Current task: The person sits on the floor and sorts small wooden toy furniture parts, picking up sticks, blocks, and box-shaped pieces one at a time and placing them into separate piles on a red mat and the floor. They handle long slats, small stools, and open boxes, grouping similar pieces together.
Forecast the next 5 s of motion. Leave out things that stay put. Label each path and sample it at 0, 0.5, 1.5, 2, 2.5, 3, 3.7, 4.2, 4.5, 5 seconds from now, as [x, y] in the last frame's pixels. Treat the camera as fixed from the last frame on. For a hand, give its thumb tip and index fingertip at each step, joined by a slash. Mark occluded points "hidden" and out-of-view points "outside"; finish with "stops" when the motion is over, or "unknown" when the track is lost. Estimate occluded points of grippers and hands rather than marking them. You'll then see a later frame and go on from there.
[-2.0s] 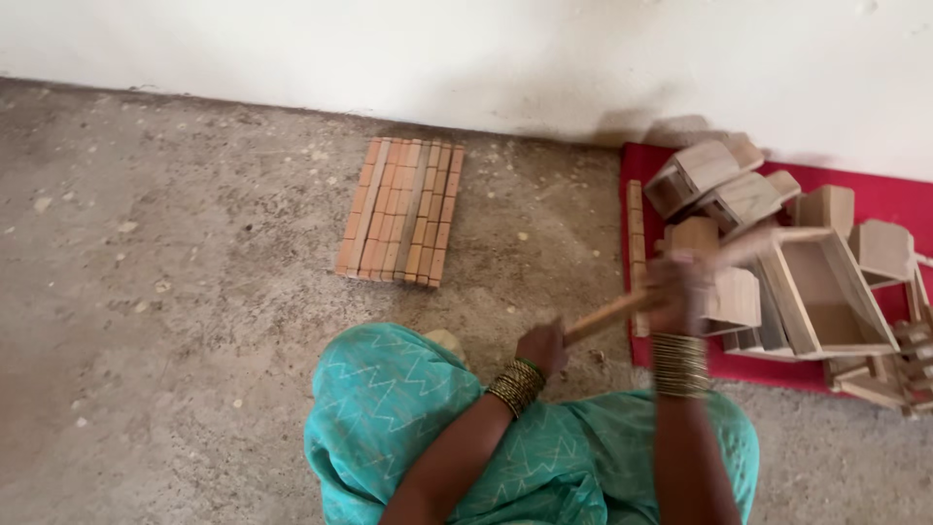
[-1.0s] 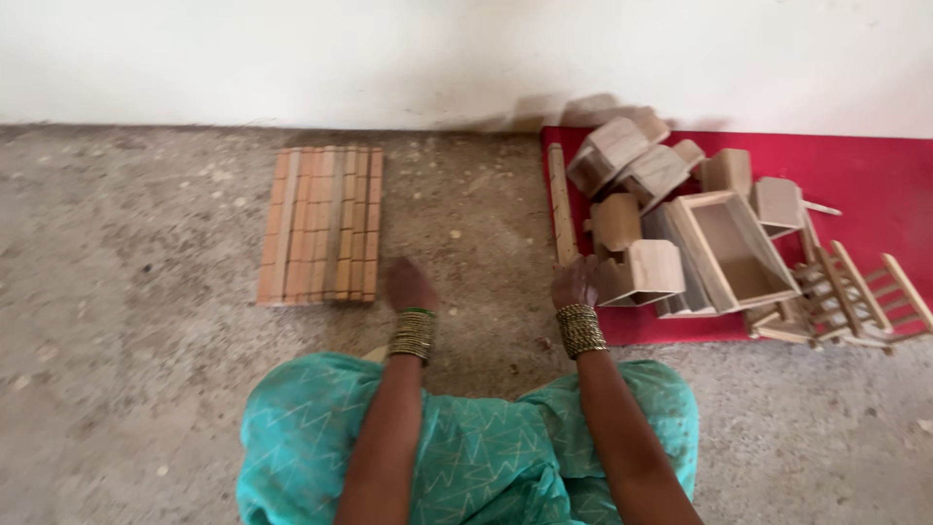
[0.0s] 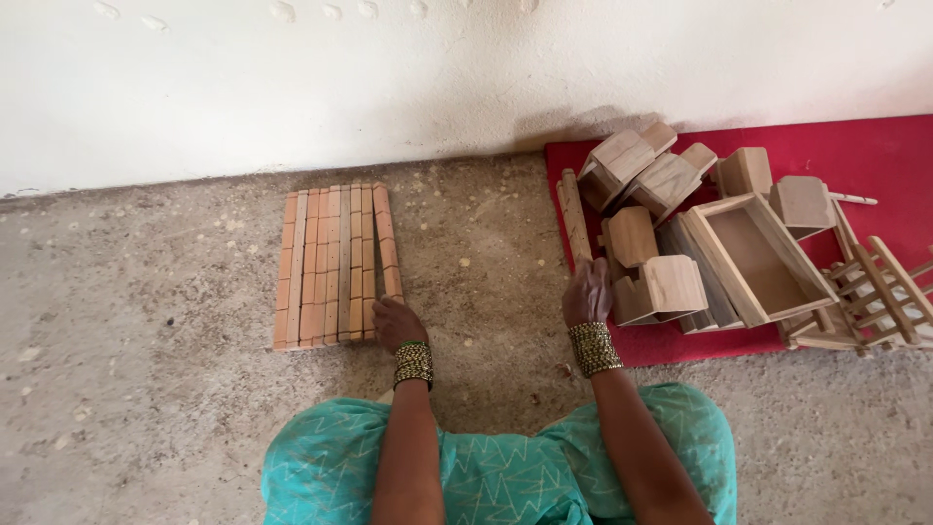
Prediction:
reddish grooved wooden slat: [388, 251] [515, 242] [625, 269] [560, 219] [567, 235] [570, 250] stops
orange grooved wooden slat: [367, 261] [367, 261] [367, 261] [367, 261] [367, 261] [367, 249] [552, 259] [623, 322] [599, 231] [557, 303]
left hand: [398, 302]/[378, 299] [517, 302]/[505, 305] [561, 373]/[567, 363] [554, 375]/[534, 314] [402, 306]/[362, 289] [370, 299]/[359, 298] [538, 331]/[520, 322] [552, 407]/[554, 409] [549, 344]/[555, 362] [529, 358]/[527, 331]
right hand: [578, 264]/[579, 256] [531, 264]/[515, 277] [614, 253]/[608, 255] [542, 276]/[557, 278] [571, 267]/[597, 267] [585, 254]/[593, 251] [562, 248]/[545, 255] [708, 257]/[692, 249] [524, 305]/[529, 300] [580, 229]/[585, 222]

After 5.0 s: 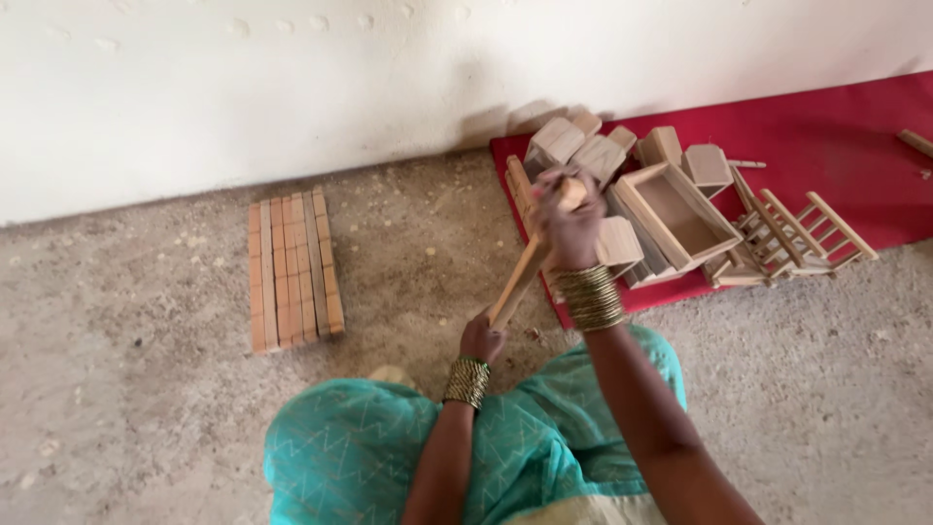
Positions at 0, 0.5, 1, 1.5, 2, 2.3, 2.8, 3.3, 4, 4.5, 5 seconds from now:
orange grooved wooden slat: [531, 260] [424, 252] [421, 249] [527, 192] [532, 196] [544, 205] stops
tan grooved wooden slat: [328, 261] [328, 261] [328, 261] [322, 244] [329, 246] [339, 247] [468, 216] [469, 226] [465, 273] [472, 288] [473, 284]
left hand: [512, 317]/[506, 294] [440, 266]/[439, 254] [365, 232]/[363, 244] [361, 304]/[326, 299] [356, 307]/[323, 299] [373, 285]/[357, 300] [481, 285]/[479, 274] [490, 291]/[484, 289] [494, 311]/[488, 312] [496, 321]/[494, 321] [498, 317]/[495, 318]
right hand: [543, 188]/[547, 182] [462, 287]/[473, 286] [468, 315]/[476, 313] [549, 238]/[557, 239] [550, 237]/[559, 229] [550, 231]/[557, 218] [509, 276]/[501, 257] [506, 262]/[494, 254] [521, 314]/[523, 311] [508, 326]/[513, 302] [505, 325]/[507, 306]

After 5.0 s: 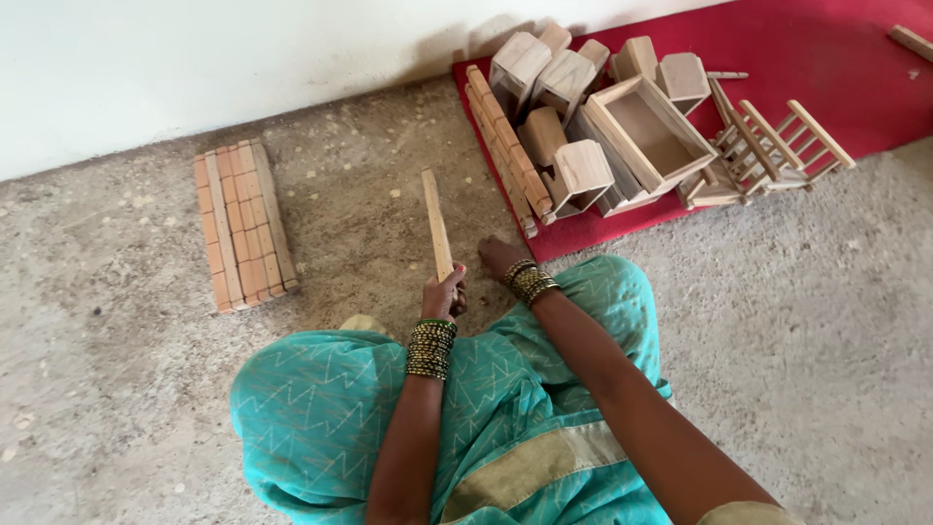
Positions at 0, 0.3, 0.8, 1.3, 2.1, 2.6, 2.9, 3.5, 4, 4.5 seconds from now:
tan grooved wooden slat: [437, 229] [445, 229] [467, 245] [460, 246] [465, 249] [464, 248] [472, 241] [475, 233] [505, 237] [451, 213]
left hand: [464, 261]/[462, 263] [463, 258]/[463, 266] [441, 262]/[464, 261] [428, 263]/[443, 259] [444, 268]/[454, 274] [434, 274]/[447, 271] [457, 287]/[456, 269] [470, 295]/[449, 283] [465, 310]/[453, 303] [494, 279]/[500, 281]
right hand: [473, 269]/[475, 250] [473, 258]/[473, 257] [464, 223]/[461, 219] [454, 227]/[451, 235] [471, 225]/[466, 219] [448, 252]/[447, 254] [461, 246]/[455, 254] [489, 210]/[483, 202] [570, 163]/[542, 159] [466, 216]/[466, 220]

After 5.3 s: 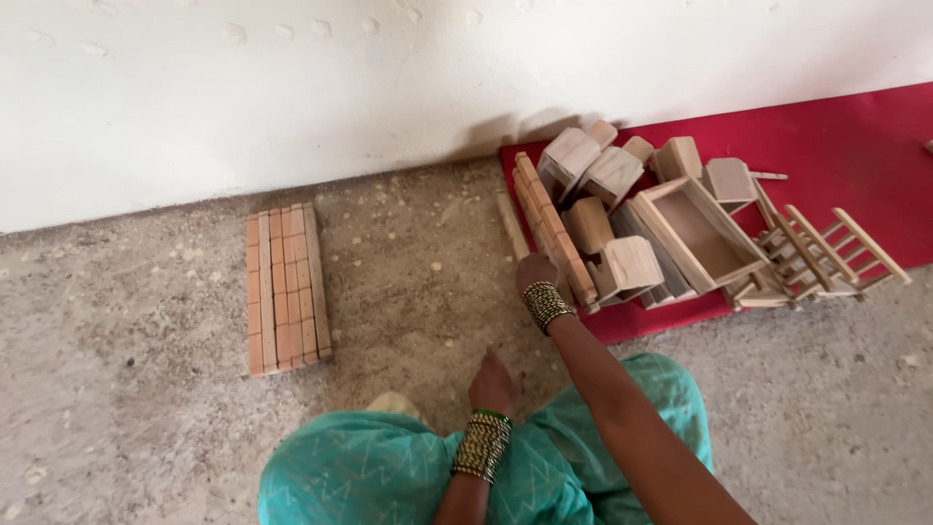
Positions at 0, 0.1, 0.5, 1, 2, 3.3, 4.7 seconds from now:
greyish grooved wooden slat: [318, 280] [318, 280] [318, 280] [318, 280] [324, 273] [437, 326] [425, 328]
left hand: [524, 372]/[488, 342] [524, 372]/[494, 341] [524, 373]/[501, 347] [480, 348]/[451, 330] [343, 325]/[315, 327] [381, 313]/[373, 317] [354, 307]/[365, 293]
right hand: [523, 265]/[543, 252] [524, 262]/[543, 256] [532, 252]/[536, 252] [526, 274]/[527, 253] [499, 306]/[497, 309] [502, 310]/[502, 308] [384, 320]/[381, 312]

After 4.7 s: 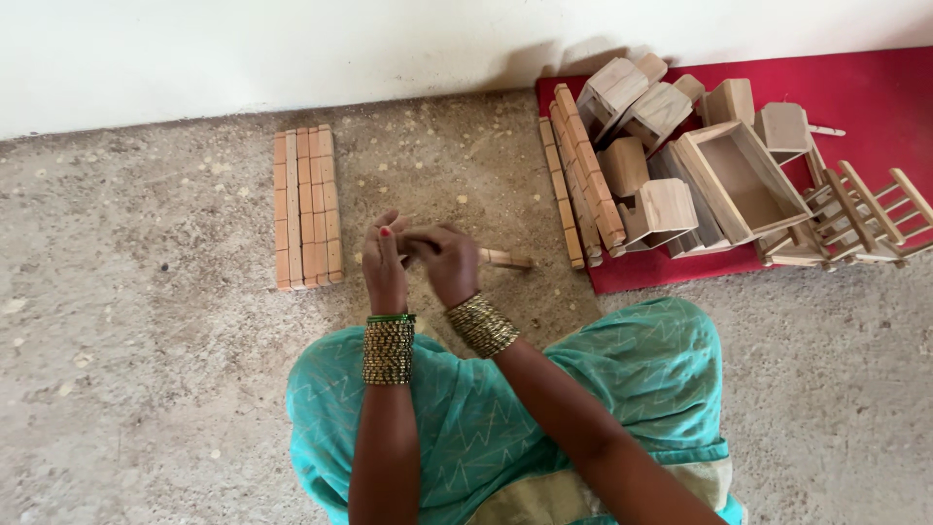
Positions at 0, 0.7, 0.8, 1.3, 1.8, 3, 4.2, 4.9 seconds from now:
greyish grooved wooden slat: [449, 254] [453, 269] [456, 268] [455, 274] [448, 280] [558, 195] [565, 190] [565, 190]
left hand: [381, 226]/[392, 215] [375, 238]/[381, 231] [370, 240]/[374, 232] [360, 230]/[387, 226] [388, 225]/[406, 227] [558, 221]/[537, 214] [536, 219]/[508, 199] [350, 245]/[325, 247]
right hand: [411, 240]/[408, 232] [438, 259]/[432, 256] [422, 263]/[417, 259] [514, 264]/[510, 264] [478, 266]/[474, 267] [598, 243]/[593, 235] [592, 243]/[586, 235] [586, 249]/[580, 242]

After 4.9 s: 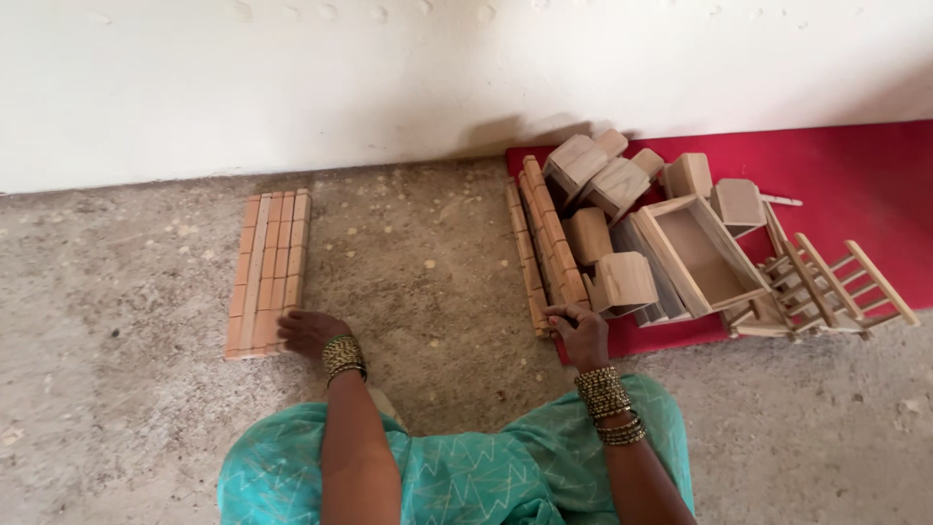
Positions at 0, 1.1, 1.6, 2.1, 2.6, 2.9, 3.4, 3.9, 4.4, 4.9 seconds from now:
pinkish grooved wooden slat: [296, 265] [329, 245] [408, 334] [413, 315] [404, 317] [405, 316] [415, 319] [411, 323] [407, 340] [411, 303]
left hand: [312, 310]/[286, 312] [304, 251]/[296, 251] [343, 300]/[336, 304] [333, 293]/[329, 293] [341, 292]/[338, 286] [341, 294]/[350, 284] [347, 287]/[358, 280] [351, 297]/[349, 283] [335, 292]/[333, 286] [363, 307]/[371, 303]
right hand: [553, 316]/[547, 309] [540, 311]/[536, 304] [488, 332]/[487, 329] [491, 314]/[493, 312] [362, 307]/[359, 303] [484, 312]/[484, 308] [362, 313]/[359, 312] [477, 325]/[476, 321] [443, 320]/[441, 322] [464, 330]/[447, 330]

